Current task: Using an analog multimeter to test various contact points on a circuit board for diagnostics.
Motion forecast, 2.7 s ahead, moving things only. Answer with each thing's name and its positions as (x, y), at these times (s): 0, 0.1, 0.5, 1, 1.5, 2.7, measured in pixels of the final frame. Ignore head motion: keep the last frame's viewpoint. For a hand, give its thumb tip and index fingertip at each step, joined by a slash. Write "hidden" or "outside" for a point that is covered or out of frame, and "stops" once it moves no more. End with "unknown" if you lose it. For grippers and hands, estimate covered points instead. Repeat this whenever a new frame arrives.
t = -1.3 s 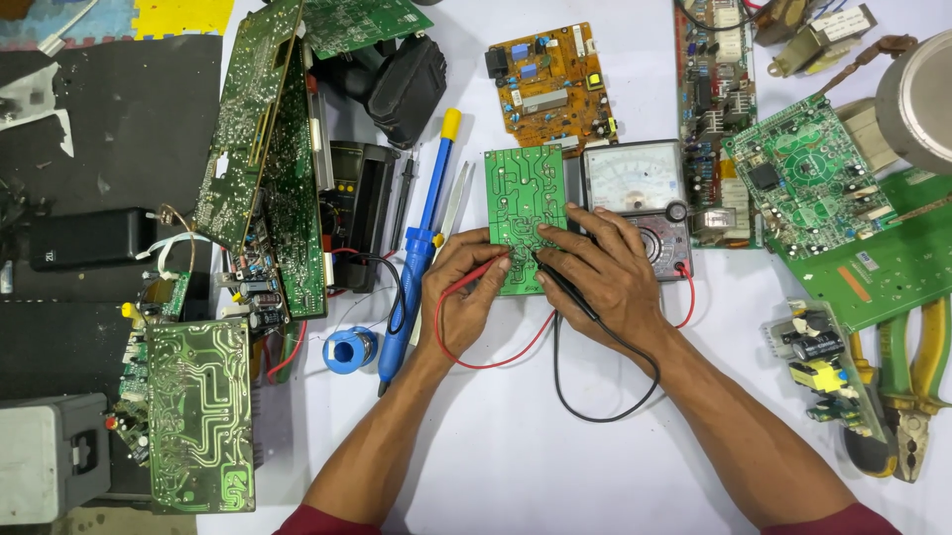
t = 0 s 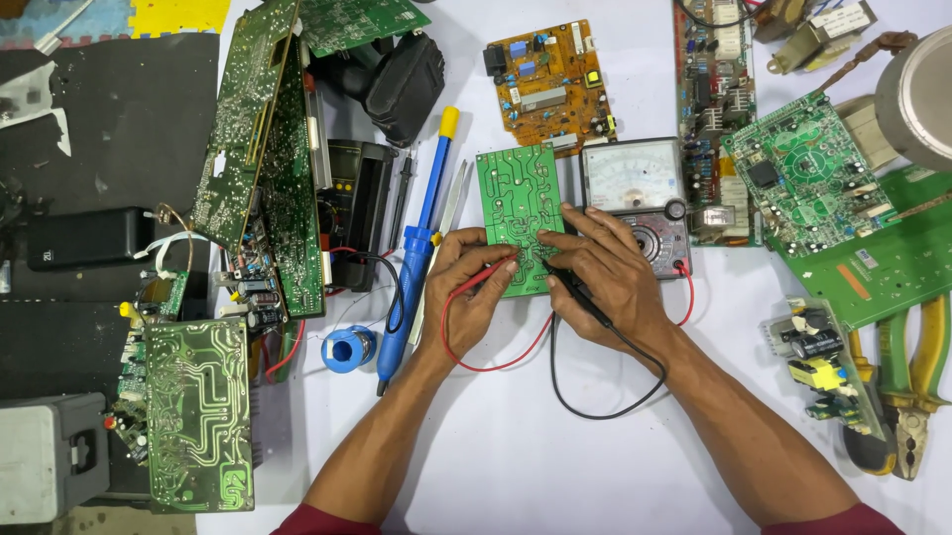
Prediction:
red multimeter probe: (480, 276) (482, 275) (493, 281) stops
black multimeter probe: (579, 294) (579, 294) (581, 296) (587, 297) (587, 296) (599, 298)
left hand: (512, 264)/(512, 250) (512, 266)/(512, 250) (524, 273)/(525, 256) stops
right hand: (543, 274)/(550, 268) (543, 273)/(550, 269) (543, 275)/(550, 269) (549, 275)/(556, 269) (551, 275)/(560, 271) (565, 279)/(568, 277)

